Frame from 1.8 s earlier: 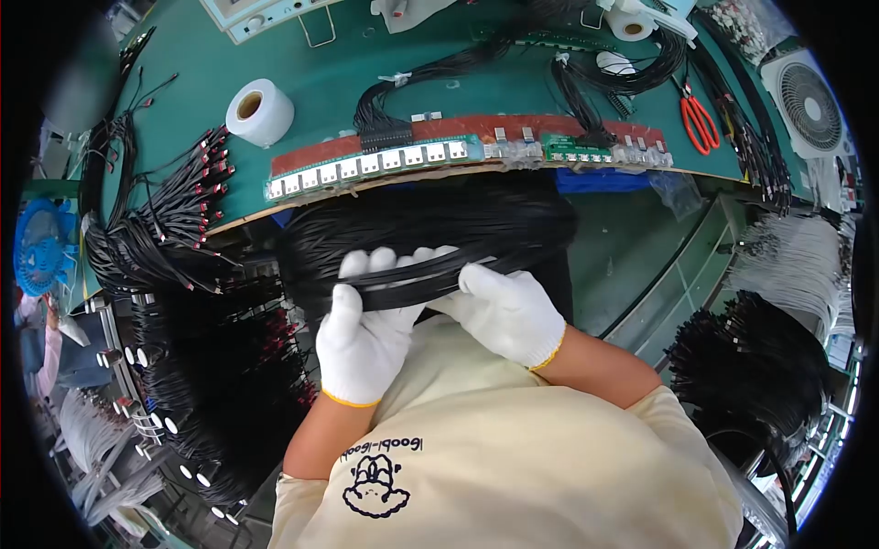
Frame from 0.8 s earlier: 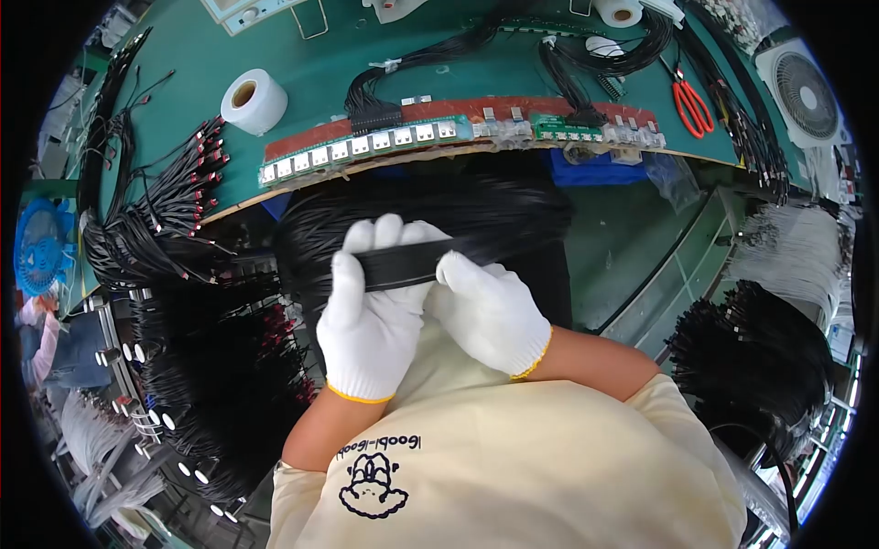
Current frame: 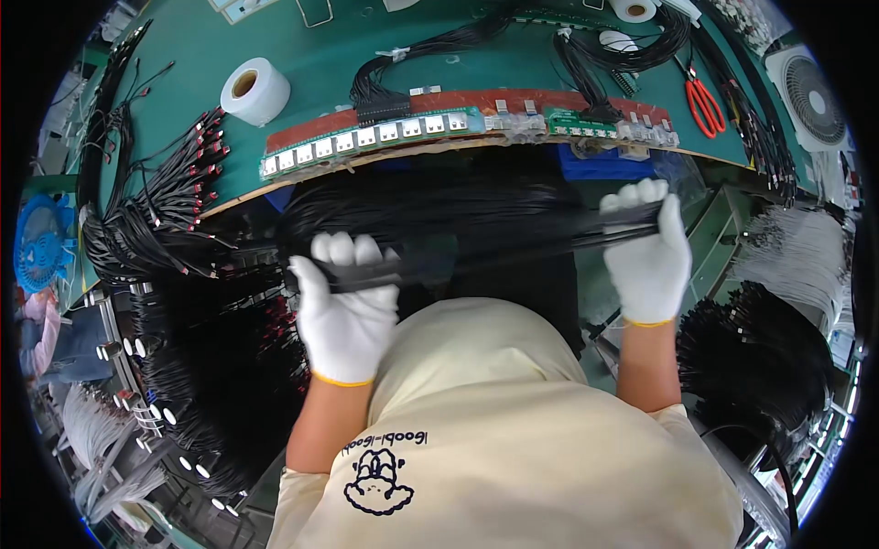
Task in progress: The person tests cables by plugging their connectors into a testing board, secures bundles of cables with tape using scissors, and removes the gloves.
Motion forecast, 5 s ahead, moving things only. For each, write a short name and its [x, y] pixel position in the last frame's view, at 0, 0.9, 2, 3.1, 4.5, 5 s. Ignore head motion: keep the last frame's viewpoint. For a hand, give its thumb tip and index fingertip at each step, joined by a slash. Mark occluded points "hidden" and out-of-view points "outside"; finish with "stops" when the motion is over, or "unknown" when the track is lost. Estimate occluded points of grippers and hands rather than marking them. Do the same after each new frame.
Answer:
bunch of black USB cables: [488, 255] [500, 262] [345, 196] [391, 179] [380, 197] [390, 176]
left hand: [292, 258]/[320, 249] [219, 311]/[222, 294] [350, 201]/[370, 193] [428, 187]/[437, 183] [418, 199]/[421, 194] [419, 184]/[427, 193]
right hand: [678, 198]/[661, 192] [711, 219]/[703, 212] [588, 188]/[568, 187] [567, 167]/[549, 174] [563, 157]/[545, 166] [578, 160]/[555, 167]

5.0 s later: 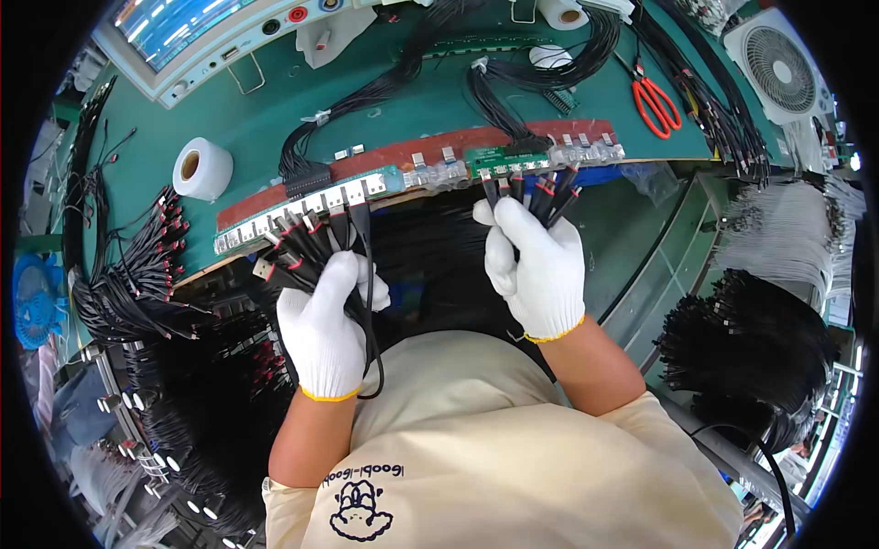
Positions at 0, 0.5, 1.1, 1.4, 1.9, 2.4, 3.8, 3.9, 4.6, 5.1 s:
bunch of black USB cables: [319, 250] [309, 257] [327, 264] [331, 256] [335, 257] [322, 266] [322, 269] [322, 268] [320, 280] [313, 283]
left hand: [345, 253]/[357, 258] [328, 263]/[339, 264] [308, 244]/[325, 243] [310, 268]/[315, 271] [299, 249]/[314, 258] [286, 262]/[293, 266] [246, 258]/[285, 252] [243, 267]/[283, 256] [243, 241]/[269, 274] [223, 269]/[268, 284]
right hand: [503, 200]/[483, 210] [487, 202]/[467, 218] [489, 188]/[468, 205] [494, 189]/[472, 204] [493, 195]/[469, 219] [493, 192]/[465, 219] [482, 206]/[450, 211] [490, 208]/[453, 213] [474, 203]/[461, 218] [474, 211]/[460, 226]

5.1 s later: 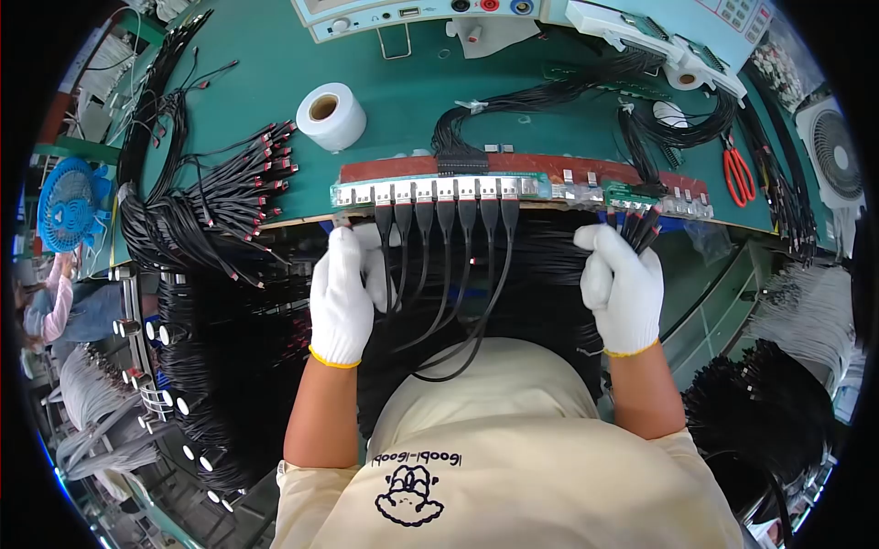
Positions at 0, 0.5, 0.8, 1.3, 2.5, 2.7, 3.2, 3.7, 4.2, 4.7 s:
bunch of black USB cables: [442, 261] [442, 240] [446, 246] [445, 244] [448, 247] [444, 248] [444, 249] [444, 271] [452, 252] [444, 253]
left hand: [344, 222]/[384, 251] [337, 196]/[391, 196] [329, 213]/[320, 192] [327, 220]/[306, 187] [318, 216]/[303, 193] [327, 218]/[305, 190] [335, 217]/[309, 191] [311, 186]/[359, 210] [315, 187]/[365, 218] [317, 187]/[362, 206]
right hand: [601, 234]/[584, 244] [603, 234]/[592, 244] [612, 228]/[595, 235] [620, 226]/[598, 236] [611, 228]/[588, 239] [621, 222]/[592, 230] [609, 231]/[586, 256] [628, 217]/[597, 242] [644, 220]/[625, 227] [630, 227]/[595, 252]

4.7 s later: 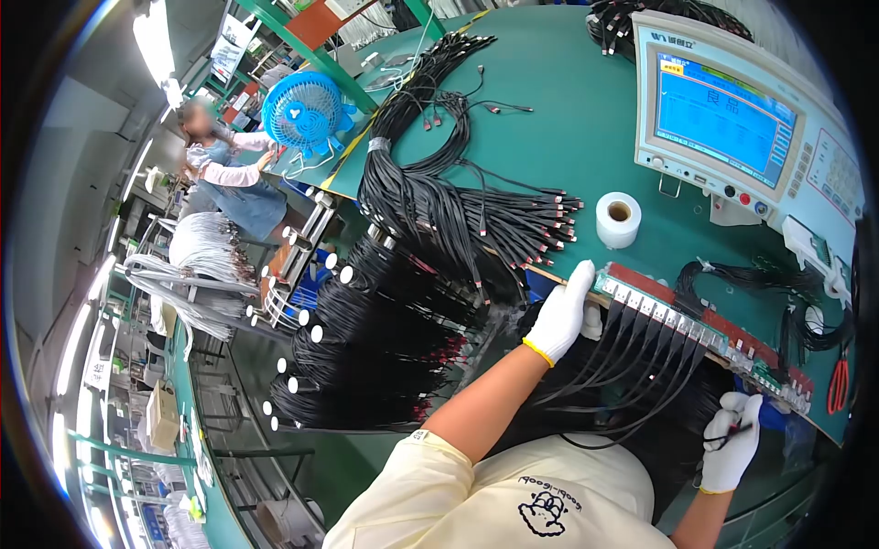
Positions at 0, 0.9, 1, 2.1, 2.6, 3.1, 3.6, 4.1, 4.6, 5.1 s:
bunch of black USB cables: [635, 360] [638, 359] [636, 362] [635, 364] [636, 364] [633, 368] [650, 361] [657, 359] [649, 360] [655, 367]
left hand: [583, 263]/[601, 295] [584, 263]/[599, 300] [584, 263]/[599, 296] [584, 264]/[600, 292] [584, 263]/[599, 298] [581, 264]/[598, 295] [572, 272]/[570, 259] [582, 260]/[596, 281] [578, 279]/[573, 267] [644, 364]/[652, 385]
right hand: [755, 397]/[727, 406] [749, 387]/[729, 403] [749, 389]/[730, 402] [751, 385]/[733, 398] [758, 381]/[733, 392] [780, 394]/[760, 397] [747, 391]/[734, 400] [750, 396]/[728, 393] [756, 382]/[732, 383] [732, 410]/[715, 410]

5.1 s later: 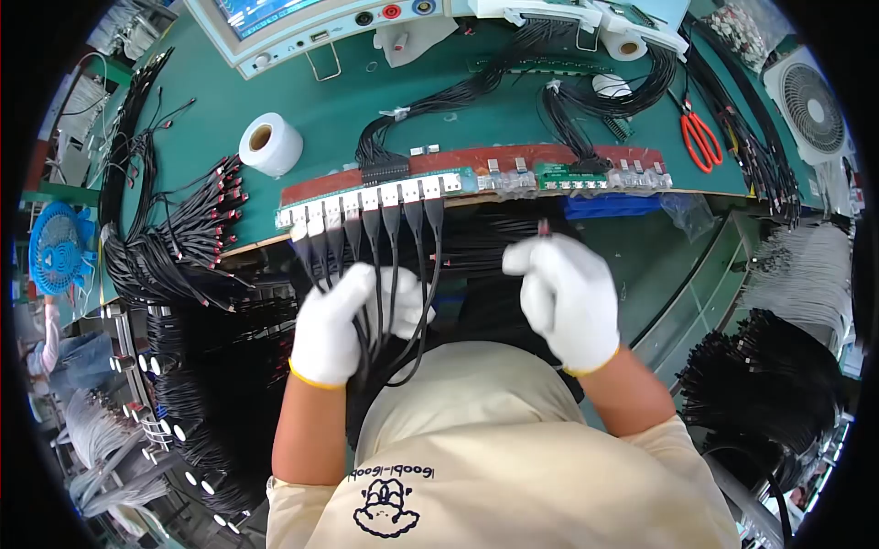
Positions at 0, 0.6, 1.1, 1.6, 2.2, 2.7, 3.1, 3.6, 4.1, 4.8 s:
bunch of black USB cables: [378, 268] [391, 296] [439, 364] [451, 346] hidden hidden hidden hidden hidden hidden
bunch of black USB cables: hidden hidden hidden hidden [435, 314] [429, 310] [427, 340] [391, 371] [492, 324] [425, 318]
left hand: [367, 272]/[406, 283] [448, 285]/[458, 333] [249, 348]/[256, 359] [379, 293]/[407, 303] [366, 301]/[390, 295] [367, 288]/[382, 289] [374, 346]/[392, 327] [161, 392]/[169, 381] [286, 312]/[306, 297] [359, 313]/[384, 292]
right hand: [543, 244]/[517, 258] [441, 373]/[424, 310] [641, 294]/[634, 297] [528, 292]/[526, 284] [527, 251]/[523, 287] [491, 282]/[467, 301] [477, 285]/[453, 304] [658, 268]/[647, 300] [786, 248]/[772, 238] [476, 299]/[450, 282]

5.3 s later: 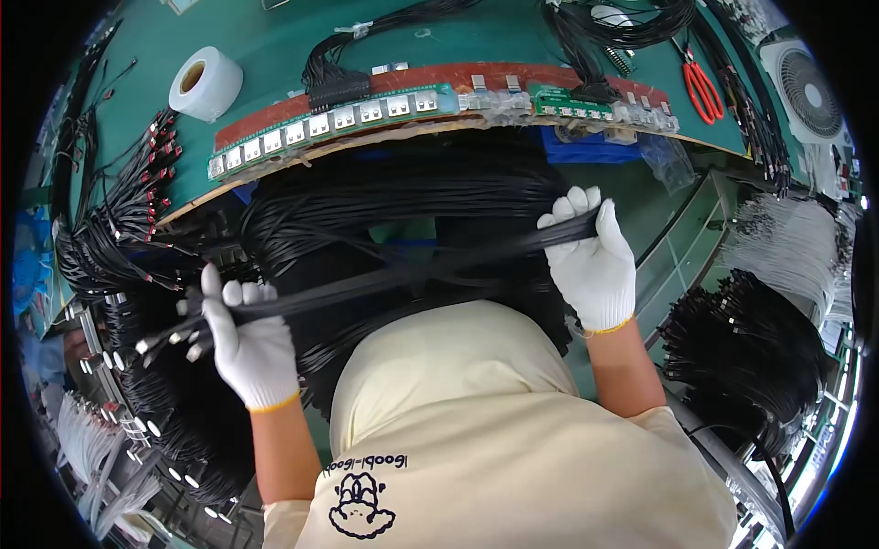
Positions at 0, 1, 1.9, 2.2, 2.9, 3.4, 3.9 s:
bunch of black USB cables: [412, 272] [490, 285] [302, 198] [311, 191] [348, 165] [344, 180] [334, 173]
left hand: [206, 303]/[221, 267] [165, 339]/[170, 323] [324, 206]/[352, 193] [343, 194]/[368, 182] [392, 166]/[407, 171] [378, 183]/[390, 177] [384, 168]/[397, 174]
right hand: [617, 204]/[602, 198] [709, 207]/[702, 204] [563, 176]/[528, 180] [551, 139]/[527, 143] [541, 147]/[541, 168] stops

